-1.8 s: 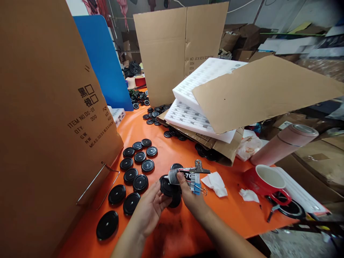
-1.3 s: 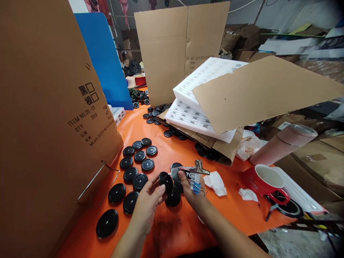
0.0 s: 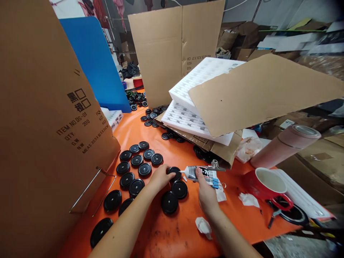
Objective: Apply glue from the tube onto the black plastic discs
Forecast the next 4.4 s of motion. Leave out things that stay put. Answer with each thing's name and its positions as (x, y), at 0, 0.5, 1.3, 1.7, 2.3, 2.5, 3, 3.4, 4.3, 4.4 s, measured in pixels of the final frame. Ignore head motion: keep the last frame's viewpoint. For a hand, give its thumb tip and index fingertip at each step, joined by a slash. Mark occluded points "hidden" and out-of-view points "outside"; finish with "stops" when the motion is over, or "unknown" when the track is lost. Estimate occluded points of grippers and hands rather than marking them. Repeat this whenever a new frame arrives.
glue tube with binder clips: (200, 173) (184, 181) (179, 187) (180, 188) (180, 187) (180, 186) (183, 186) (193, 175) (179, 189) (179, 189)
black plastic disc: (174, 174) (163, 193) (162, 198) (162, 199) (164, 198) (165, 197) (161, 193) (159, 175) stops
black plastic disc: (169, 203) (169, 203) (169, 203) (169, 203) (169, 203) (169, 203) (169, 203) (169, 203) (162, 201) (162, 201)
left hand: (176, 175)/(173, 170) (157, 181)/(166, 186) (157, 189)/(164, 190) (155, 191)/(163, 188) (160, 198)/(163, 189) (157, 194)/(162, 188) (160, 198)/(157, 184) (158, 178)/(155, 170) (154, 190)/(162, 192) (154, 190)/(163, 192)
right hand: (197, 169)/(196, 167) (179, 176)/(176, 177) (173, 185)/(172, 185) (173, 184)/(172, 185) (174, 183)/(173, 183) (174, 182)/(172, 183) (176, 183)/(174, 186) (187, 171)/(185, 173) (175, 185)/(171, 184) (174, 185)/(169, 186)

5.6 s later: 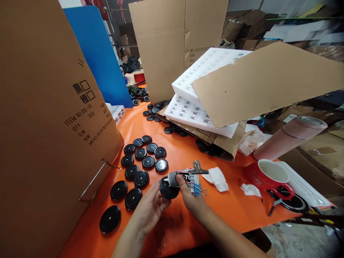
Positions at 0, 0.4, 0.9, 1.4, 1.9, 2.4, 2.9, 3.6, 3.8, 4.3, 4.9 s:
glue tube with binder clips: (183, 179) (184, 178) (185, 179) (200, 168) (204, 170) (188, 175) (189, 176) (188, 177) (188, 176) (190, 174) (195, 173)
black plastic disc: (169, 188) (169, 187) (162, 187) (159, 184) (156, 184) stops
black plastic disc: (182, 181) (182, 181) (182, 181) (182, 181) (183, 183) (173, 185) (173, 186) (172, 186) (173, 186) (173, 186) (168, 182)
left hand: (161, 184)/(166, 181) (162, 184)/(166, 182) (160, 188)/(158, 179) (160, 182)/(161, 174) (184, 181)/(181, 178) (165, 176)/(173, 180) (168, 182)/(173, 179) (164, 181)/(169, 178) (167, 184)/(170, 180) (168, 184)/(168, 176) (165, 183)/(161, 173)
right hand: (178, 176)/(177, 175) (179, 174)/(177, 175) (178, 177)/(177, 180) (196, 164)/(194, 164) (202, 166)/(199, 169) (185, 171)/(181, 171) (184, 173)/(183, 172) (182, 173)/(181, 172) (183, 173)/(181, 172) (185, 173)/(185, 171) (193, 169)/(191, 171)

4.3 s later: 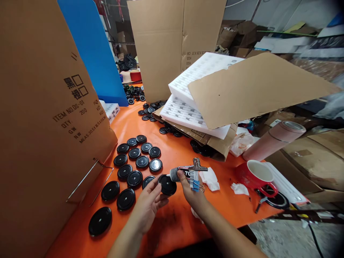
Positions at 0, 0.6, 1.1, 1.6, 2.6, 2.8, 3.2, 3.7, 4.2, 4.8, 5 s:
glue tube with binder clips: (184, 174) (189, 172) (223, 170) (212, 163) (216, 168) (218, 169) (215, 170) (213, 171) (212, 171) (212, 173) (212, 174)
black plastic disc: (167, 185) (163, 181) (170, 193) (168, 196) (184, 197) stops
small white glue cap: hidden hidden (181, 171) (181, 171) (182, 167) (182, 166) (191, 179) (189, 180) (188, 179) (189, 181) (189, 182)
left hand: (162, 184)/(162, 176) (159, 183)/(156, 173) (166, 192)/(167, 183) (167, 193)/(169, 184) (185, 174)/(185, 171) (182, 171)/(184, 168) (191, 180)/(190, 177) (190, 180)/(187, 180) (189, 181)/(187, 181) (190, 182)/(188, 183) (191, 182)/(189, 183)
right hand: (179, 172)/(179, 171) (187, 169)/(185, 171) (215, 168)/(218, 170) (207, 164)/(212, 165) (211, 165)/(210, 173) (214, 166)/(213, 174) (213, 165)/(211, 173) (211, 166)/(210, 174) (210, 166)/(209, 174) (209, 171)/(206, 179) (208, 172)/(204, 179)

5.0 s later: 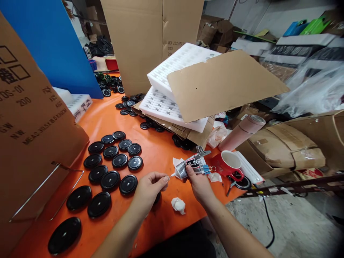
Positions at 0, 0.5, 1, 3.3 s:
black plastic disc: (157, 199) (157, 199) (157, 199) (131, 176)
small white glue cap: (167, 178) (167, 180) (166, 183) (195, 184)
white slotted foam tray: (178, 64) (178, 64) (178, 64) (194, 78)
left hand: (169, 177)/(168, 178) (170, 178)/(168, 180) (160, 176)/(160, 175) (133, 169)/(141, 168)
right hand: (187, 166)/(183, 172) (185, 167)/(182, 176) (183, 166)/(182, 175) (223, 78)/(226, 80)

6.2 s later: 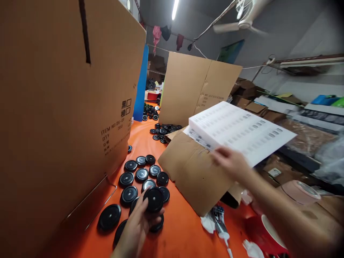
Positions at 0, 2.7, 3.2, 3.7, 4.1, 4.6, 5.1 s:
black plastic disc: (153, 200) (137, 149) stops
black plastic disc: (110, 217) (104, 220) (119, 214) (165, 181) (161, 185) (190, 212) (191, 213)
white slotted foam tray: (199, 138) (219, 172) (216, 176) (210, 176) (204, 175) stops
left hand: (148, 199)/(150, 191) (108, 211)/(106, 208) (123, 204)/(122, 199) (171, 183)/(168, 179) (166, 186)/(164, 181) (184, 202)/(185, 201) (189, 216)/(184, 199)
right hand: (214, 154)/(214, 158) (270, 173)/(267, 166) (248, 190)/(254, 182) unknown

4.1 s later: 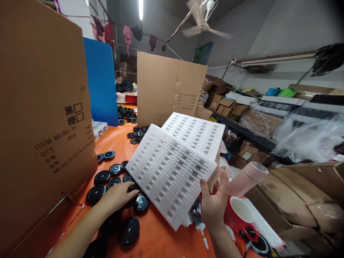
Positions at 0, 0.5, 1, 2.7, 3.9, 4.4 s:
black plastic disc: (131, 191) (157, 212) (158, 213) (64, 249) stops
black plastic disc: (97, 248) (97, 248) (97, 248) hidden outside hidden
left hand: (139, 190)/(139, 185) (154, 202)/(159, 200) (159, 216)/(158, 199) unknown
right hand: (203, 179)/(219, 171) (195, 176)/(195, 177) (194, 177)/(195, 176) (195, 171)/(199, 173) (123, 252)/(116, 249) (130, 252)/(128, 233)

